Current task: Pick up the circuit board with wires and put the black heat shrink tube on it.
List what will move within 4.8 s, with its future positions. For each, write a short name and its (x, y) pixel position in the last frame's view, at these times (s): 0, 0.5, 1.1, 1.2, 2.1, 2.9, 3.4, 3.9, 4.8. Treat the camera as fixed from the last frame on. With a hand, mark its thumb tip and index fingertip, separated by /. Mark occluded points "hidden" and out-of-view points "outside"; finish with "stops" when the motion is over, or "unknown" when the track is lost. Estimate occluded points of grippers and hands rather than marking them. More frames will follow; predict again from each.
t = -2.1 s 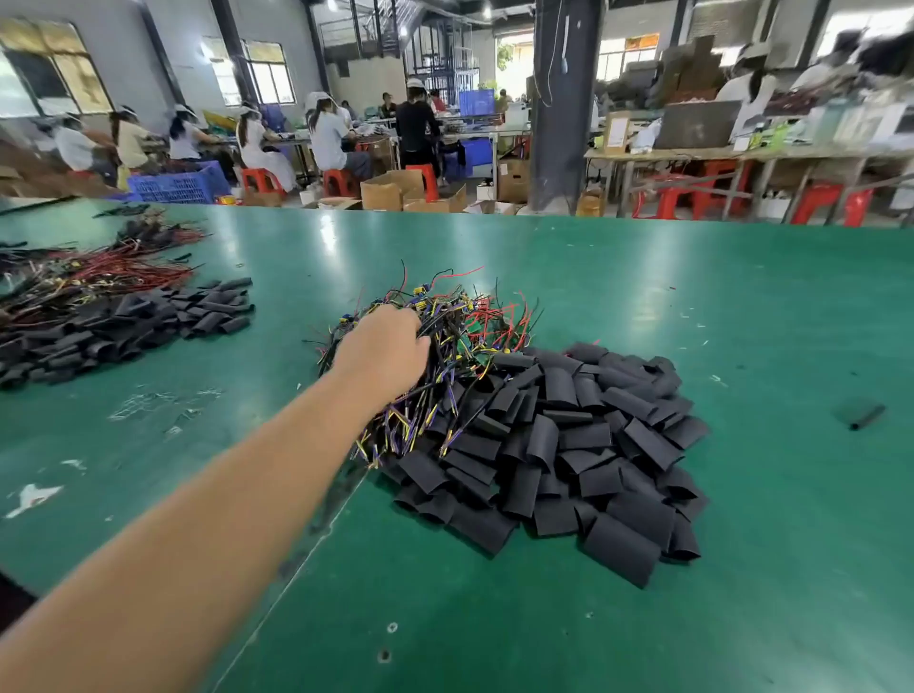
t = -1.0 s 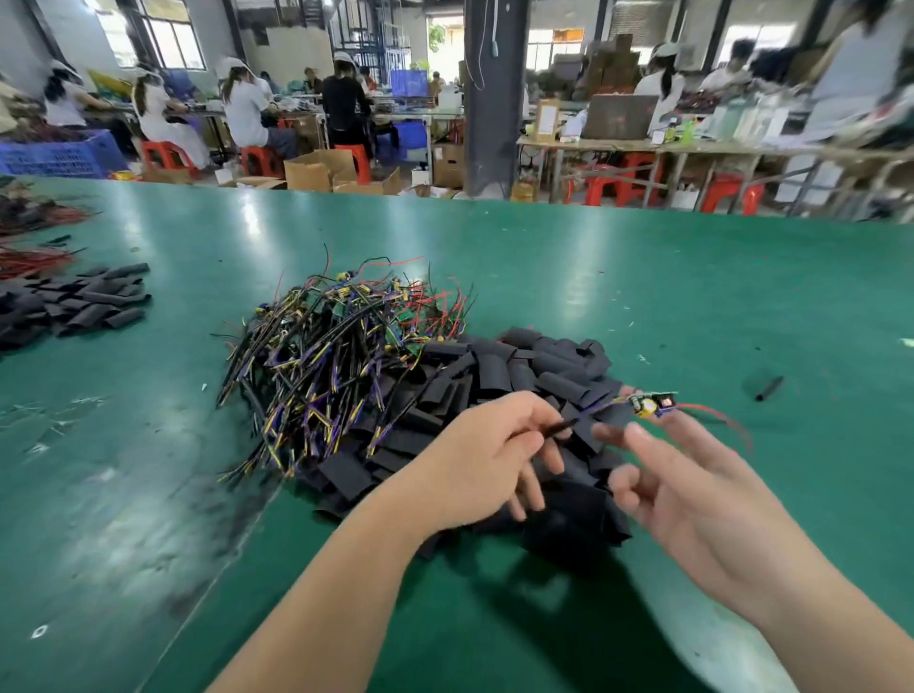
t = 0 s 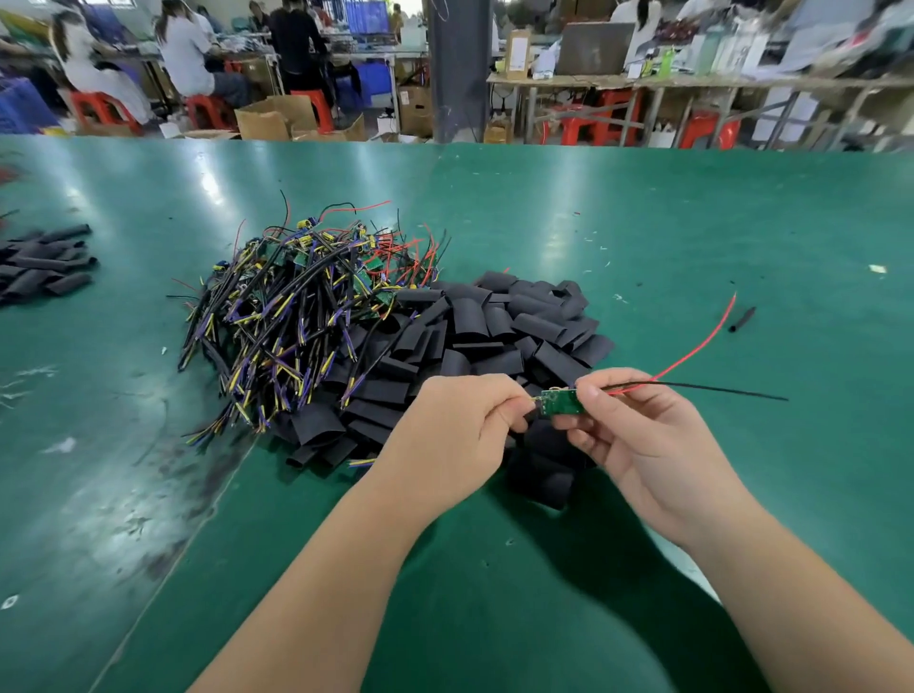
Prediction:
circuit board with wires: (560, 403) (563, 401) (511, 372) (508, 366) (564, 355) (605, 404) (709, 383) (695, 411) (679, 396)
black heat shrink tube: hidden hidden hidden (557, 344) (797, 359) (871, 371) (793, 383) (693, 406) (683, 392)
left hand: (522, 398)/(533, 411) (528, 412)/(539, 421) (493, 387)/(500, 393) (489, 384)/(497, 392) (494, 377)/(505, 387) (509, 399)/(520, 419) (578, 387)/(590, 410) (580, 404)/(580, 411) (574, 387)/(593, 383)
right hand: (585, 396)/(583, 391) (577, 422)/(585, 385) (536, 390)/(546, 376) (535, 377)/(548, 355) (729, 362)/(751, 346) (741, 395)/(748, 351) (665, 403)/(664, 361) (619, 416)/(609, 370) (656, 375)/(616, 365)

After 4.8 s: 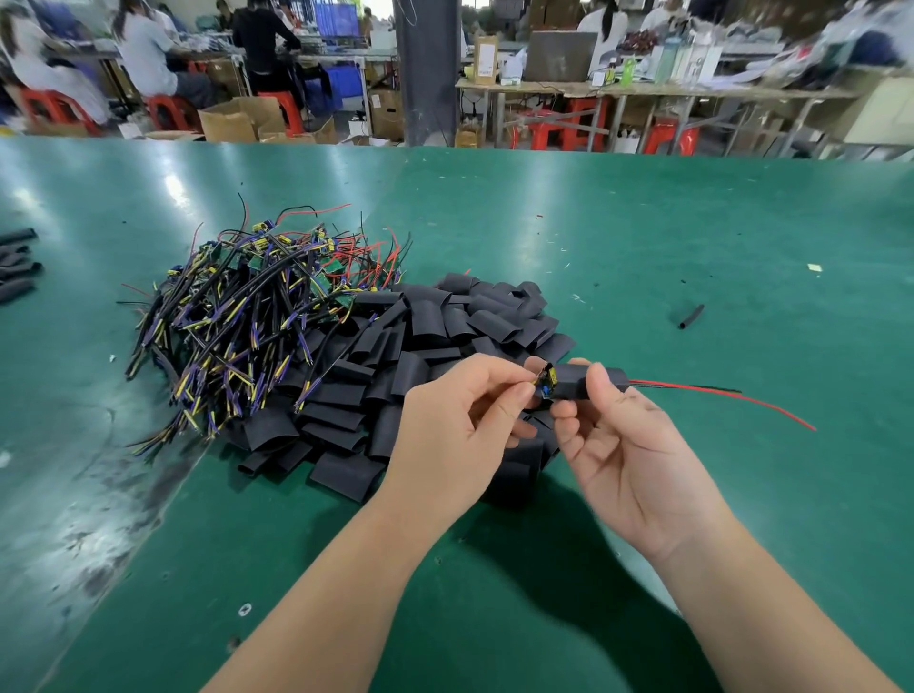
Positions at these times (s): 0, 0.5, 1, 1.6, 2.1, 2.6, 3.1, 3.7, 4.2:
circuit board with wires: (557, 383) (565, 388) (572, 388) (742, 390) (777, 387) stops
black heat shrink tube: (587, 381) (576, 387) (576, 386) (740, 390) (766, 388) stops
circuit board with wires: hidden hidden hidden hidden hidden (415, 176) (590, 367) (522, 395) (450, 361)
left hand: (521, 384)/(537, 379) (520, 387)/(531, 383) (542, 412)/(544, 404) (289, 323)/(277, 295) (265, 294)/(244, 298) (304, 222)/(311, 231) (461, 387)/(455, 382) (499, 398)/(504, 408) (431, 376)/(438, 383)
right hand: (594, 370)/(562, 361) (575, 388)/(558, 368) (569, 396)/(557, 372) (735, 412)/(723, 385) (705, 400)/(693, 369) (688, 395)/(657, 374) (607, 374)/(599, 344) (538, 423)/(544, 369) (490, 421)/(513, 411)

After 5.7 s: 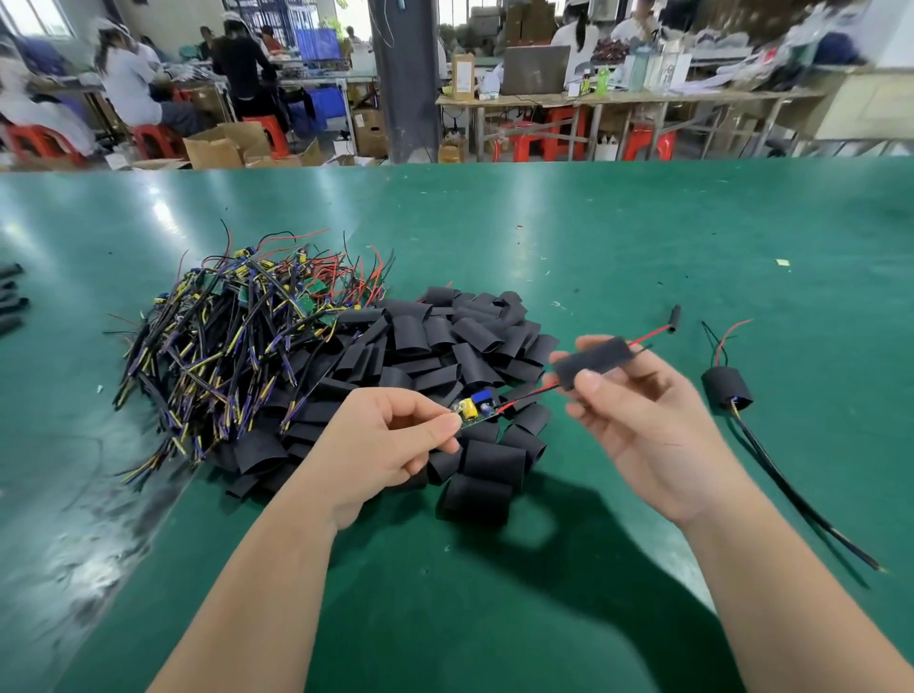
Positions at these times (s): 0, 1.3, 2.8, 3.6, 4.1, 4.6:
circuit board with wires: (476, 406) (670, 372) (715, 396) stops
black heat shrink tube: (593, 361) (670, 369) (716, 392) stops
circuit board with wires: hidden hidden (362, 204) (526, 300) (580, 388) (492, 414)
left hand: (453, 421)/(457, 435) (326, 368)/(336, 355) (237, 293)/(264, 303) (394, 412)/(397, 412) (440, 426)/(420, 409) (463, 405)/(474, 425)
right hand: (583, 387)/(577, 351) (685, 382)/(688, 362) (567, 418)/(549, 419) (551, 415)/(536, 349) (575, 380)/(565, 368) (528, 435)/(516, 394)

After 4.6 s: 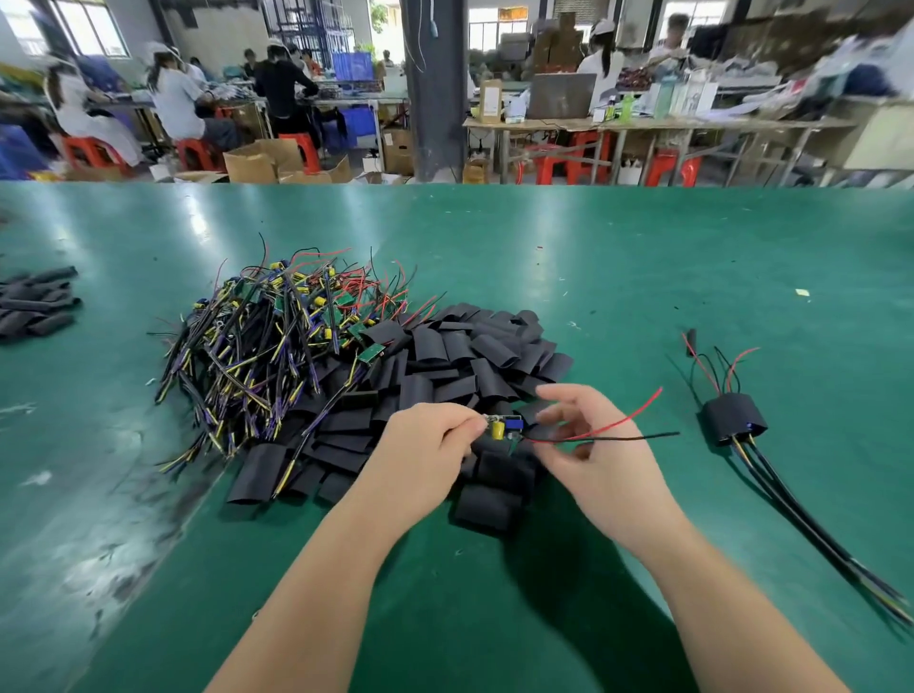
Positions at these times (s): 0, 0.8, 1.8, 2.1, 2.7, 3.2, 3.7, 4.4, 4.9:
circuit board with wires: (504, 426) (428, 400) (443, 413) (436, 407) (441, 409) (436, 408) (486, 414) (497, 431) (548, 395)
black heat shrink tube: hidden (591, 398) (626, 369) (624, 368) (617, 371) (612, 372) (542, 405) (503, 430) (556, 391)
left hand: (477, 416)/(486, 435) (400, 392)/(413, 417) (412, 400)/(424, 428) (407, 396)/(421, 422) (409, 395)/(421, 420) (405, 396)/(420, 421) (472, 406)/(487, 442) (493, 430)/(496, 441) (471, 402)/(452, 406)
right hand: (538, 448)/(528, 408) (562, 419)/(598, 443) (632, 372)/(606, 347) (639, 364)/(603, 340) (643, 354)/(597, 356) (633, 360)/(594, 351) (550, 417)/(547, 385) (507, 448)/(515, 413) (569, 394)/(570, 363)

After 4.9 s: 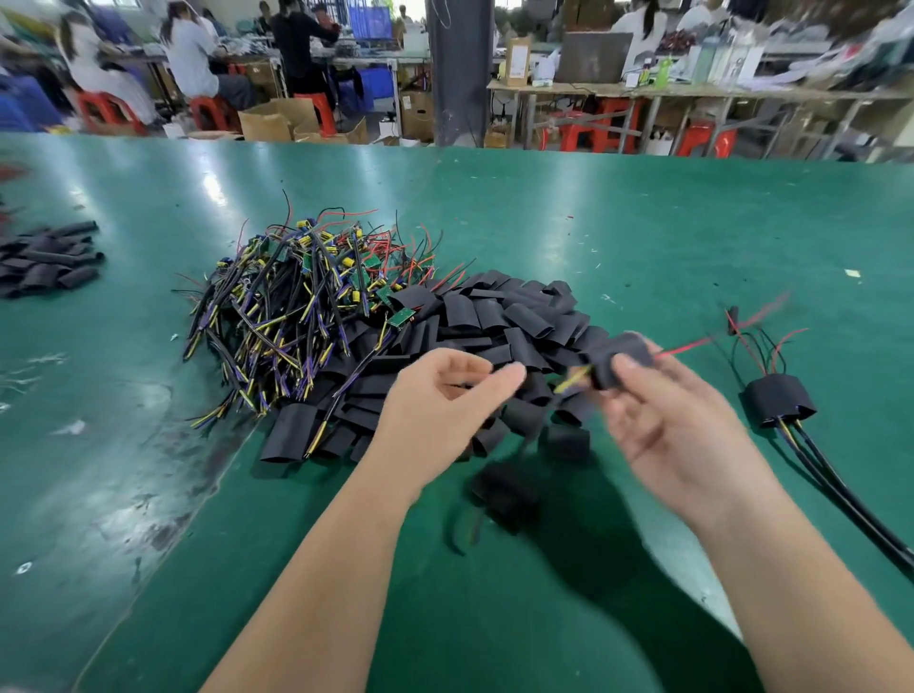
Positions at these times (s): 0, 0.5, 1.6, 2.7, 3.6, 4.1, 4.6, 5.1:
circuit board with wires: (614, 363) (725, 397) (783, 410) stops
black heat shrink tube: (618, 360) (725, 397) (782, 409) stops
circuit board with wires: hidden hidden (596, 405) (557, 413) (495, 366) (527, 385) (543, 395) (558, 411)
black heat shrink tube: (504, 494) (504, 494) (504, 494) (504, 494) (716, 342) (721, 332) (613, 376) (579, 400)
left hand: (515, 370)/(492, 374) (380, 332)/(370, 338) (556, 411)/(550, 393) (536, 427)/(531, 428) (463, 376)/(472, 386) (490, 393)/(503, 399) (510, 401)/(518, 410) (522, 413)/(528, 423)
right hand: (622, 366)/(619, 334) (712, 405)/(724, 353) (598, 370)/(573, 379) (563, 404)/(582, 389) (705, 348)/(730, 337) (737, 337)/(720, 330) (624, 391)/(618, 354) (585, 421)/(580, 386)

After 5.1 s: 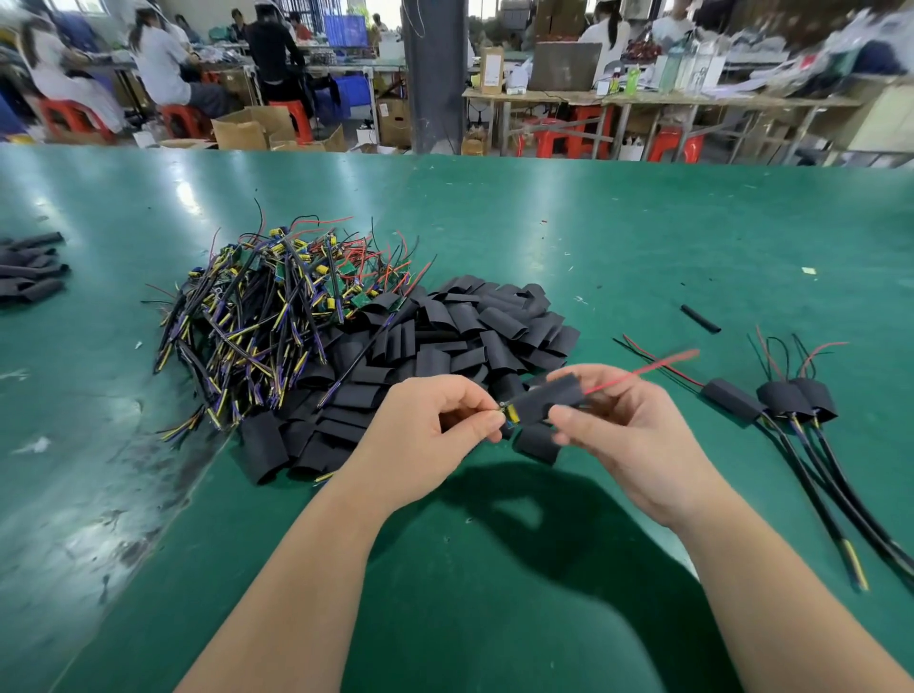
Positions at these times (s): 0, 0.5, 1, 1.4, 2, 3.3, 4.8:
circuit board with wires: (526, 410) (569, 372) (725, 396) (719, 397) hidden (704, 419) (704, 419)
black heat shrink tube: (547, 399) (574, 369) (725, 396) (720, 395) hidden (704, 418) (704, 418)
circuit board with wires: hidden hidden hidden hidden (350, 273) (527, 391) (441, 340)
left hand: (495, 413)/(500, 423) (513, 411)/(499, 414) (306, 342)/(274, 296) (297, 308)/(277, 332) (351, 310)/(329, 340) (498, 392)/(493, 403) (410, 352)/(425, 357)
right hand: (554, 419)/(549, 386) (577, 386)/(573, 348) (728, 396)/(741, 379) (696, 402)/(687, 375) (628, 382)/(617, 373) (547, 414)/(548, 382) (445, 390)/(467, 383)

